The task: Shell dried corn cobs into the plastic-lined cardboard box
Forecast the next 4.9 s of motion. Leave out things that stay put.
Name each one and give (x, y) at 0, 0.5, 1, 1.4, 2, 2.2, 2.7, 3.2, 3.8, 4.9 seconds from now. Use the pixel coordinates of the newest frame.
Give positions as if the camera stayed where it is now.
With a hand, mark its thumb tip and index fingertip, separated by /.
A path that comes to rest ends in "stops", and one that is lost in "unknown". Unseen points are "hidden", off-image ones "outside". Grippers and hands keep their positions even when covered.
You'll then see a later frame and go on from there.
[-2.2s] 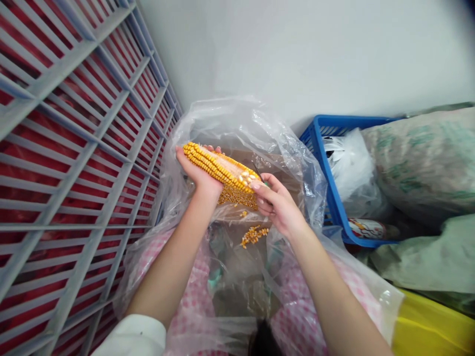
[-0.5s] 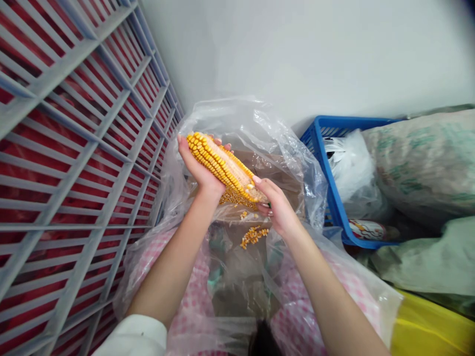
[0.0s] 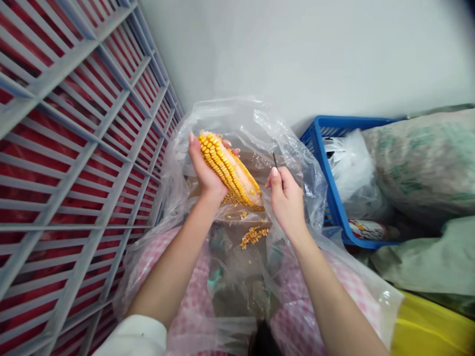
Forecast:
dried yellow corn cob: (229, 169) (242, 174) (243, 175) (249, 178) (249, 183) (239, 178) (237, 185) (257, 173) (262, 182) (282, 201)
small green-handled screwdriver: (276, 165) (256, 186) (248, 184) (254, 186) (302, 186) (296, 185) hidden hidden hidden (316, 159)
left hand: (186, 137)/(219, 141) (217, 140)/(243, 148) (224, 142)/(245, 150) (239, 149)/(253, 154) (227, 153)/(248, 152) (197, 141)/(231, 146) (191, 139)/(232, 145) (245, 161)/(255, 163) (256, 164)/(269, 170) (275, 188)/(281, 203)
right hand: (272, 174)/(267, 185) (258, 187)/(251, 179) (258, 189)/(248, 179) (261, 193)/(252, 184) (286, 186)/(283, 195) (284, 182)/(279, 195) (262, 188)/(239, 204) (264, 185)/(257, 191) (284, 175)/(279, 187) (301, 168)/(286, 165)

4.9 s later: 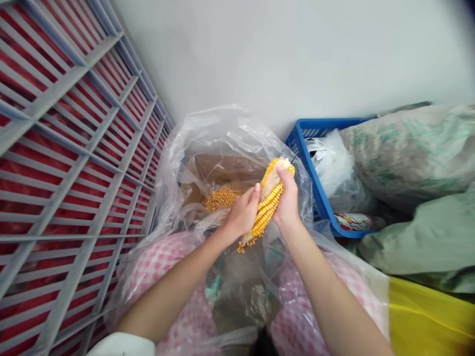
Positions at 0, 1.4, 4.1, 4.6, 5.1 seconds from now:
dried yellow corn cob: (267, 199) (266, 201) (256, 213) stops
small green-handled screwdriver: (293, 158) hidden (269, 169) (265, 167) (266, 167)
left hand: (259, 187)/(267, 201) (247, 173)/(261, 200) (249, 179)/(259, 188) (242, 179)/(257, 184) (239, 173)/(258, 185)
right hand: (280, 168)/(269, 166) (290, 166)/(275, 169) (253, 182)/(259, 184) (246, 188)/(257, 184) (253, 187)/(261, 181)

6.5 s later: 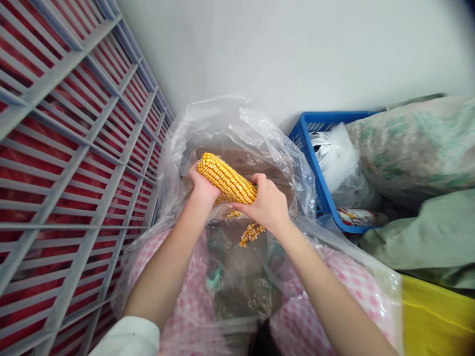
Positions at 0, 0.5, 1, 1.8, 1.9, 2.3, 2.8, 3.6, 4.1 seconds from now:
dried yellow corn cob: (229, 180) (228, 179) (224, 181) (237, 184) (240, 184) (231, 183) (236, 183) (242, 179) (235, 176)
left hand: (202, 160)/(214, 156) (191, 148)/(221, 153) (183, 146)/(210, 159) (212, 142)/(226, 155) (205, 139)/(227, 151) (198, 134)/(228, 147) (205, 137)/(228, 152) (209, 136)/(228, 147) (211, 142)/(231, 148)
right hand: (231, 204)/(249, 182) (236, 206)/(248, 195) (225, 214)/(235, 200) (231, 203)/(232, 199) (233, 201)/(232, 197) (229, 209)/(236, 200) (235, 210)/(236, 201) (236, 192)/(237, 193) (227, 200)/(234, 193)

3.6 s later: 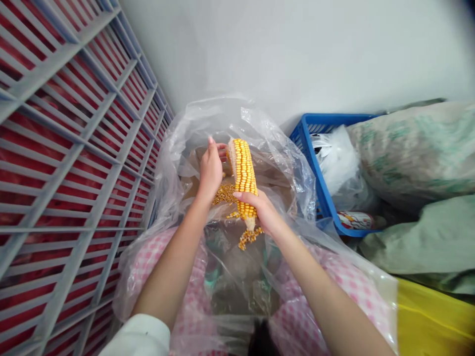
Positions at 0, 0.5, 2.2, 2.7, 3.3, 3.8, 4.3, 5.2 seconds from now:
dried yellow corn cob: (243, 181) (235, 178) (238, 176) (253, 176) (232, 182) (249, 180) (238, 183) (252, 189)
left hand: (210, 137)/(229, 148) (212, 143)/(232, 149) (214, 147)/(243, 155) (230, 149)/(244, 164) (204, 143)/(230, 152) (226, 152)/(231, 161) (212, 139)/(236, 154) (218, 146)/(230, 160)
right hand: (236, 194)/(238, 195) (227, 203)/(234, 195) (230, 202)/(238, 195) (238, 197)/(241, 194) (230, 209)/(240, 201) (239, 195)/(243, 197) (238, 209)/(245, 202) (246, 209)/(249, 205)

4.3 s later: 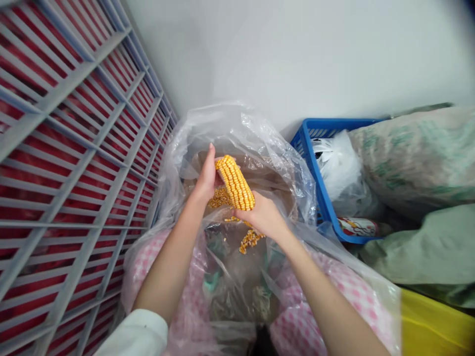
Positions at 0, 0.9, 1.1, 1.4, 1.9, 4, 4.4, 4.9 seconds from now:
dried yellow corn cob: (236, 186) (249, 193) (238, 192) (233, 192) (240, 189) (237, 187) (237, 188) (244, 185)
left hand: (212, 144)/(235, 158) (218, 151)/(229, 164) (215, 149)/(233, 165) (208, 154)/(226, 164) (214, 150)/(224, 160) (212, 157)/(232, 164) (214, 160)/(233, 167) (226, 167)/(234, 174)

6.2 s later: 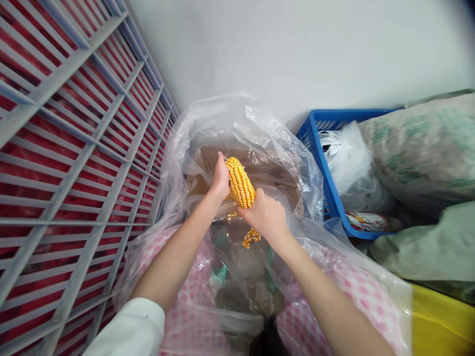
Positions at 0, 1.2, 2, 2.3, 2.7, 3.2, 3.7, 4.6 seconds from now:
dried yellow corn cob: (240, 184) (254, 182) (265, 201) (264, 202) (267, 202) (269, 194) (284, 198) (278, 199)
small green-handled screwdriver: hidden (278, 184) (286, 162) (287, 161) (286, 159) (292, 155) hidden hidden
left hand: (219, 150)/(237, 162) (247, 158)/(260, 171) (258, 173)/(271, 189) (256, 170)/(275, 189) (261, 173)/(265, 199) (261, 177)/(261, 194) (280, 186)/(284, 202) (268, 181)/(285, 203)
right hand: (244, 207)/(254, 201) (276, 168)/(270, 172) (267, 176)/(275, 177) (268, 176)/(275, 176) (266, 175)/(274, 175) (275, 173)/(280, 169) (294, 166)/(297, 166) (292, 170)/(285, 170)

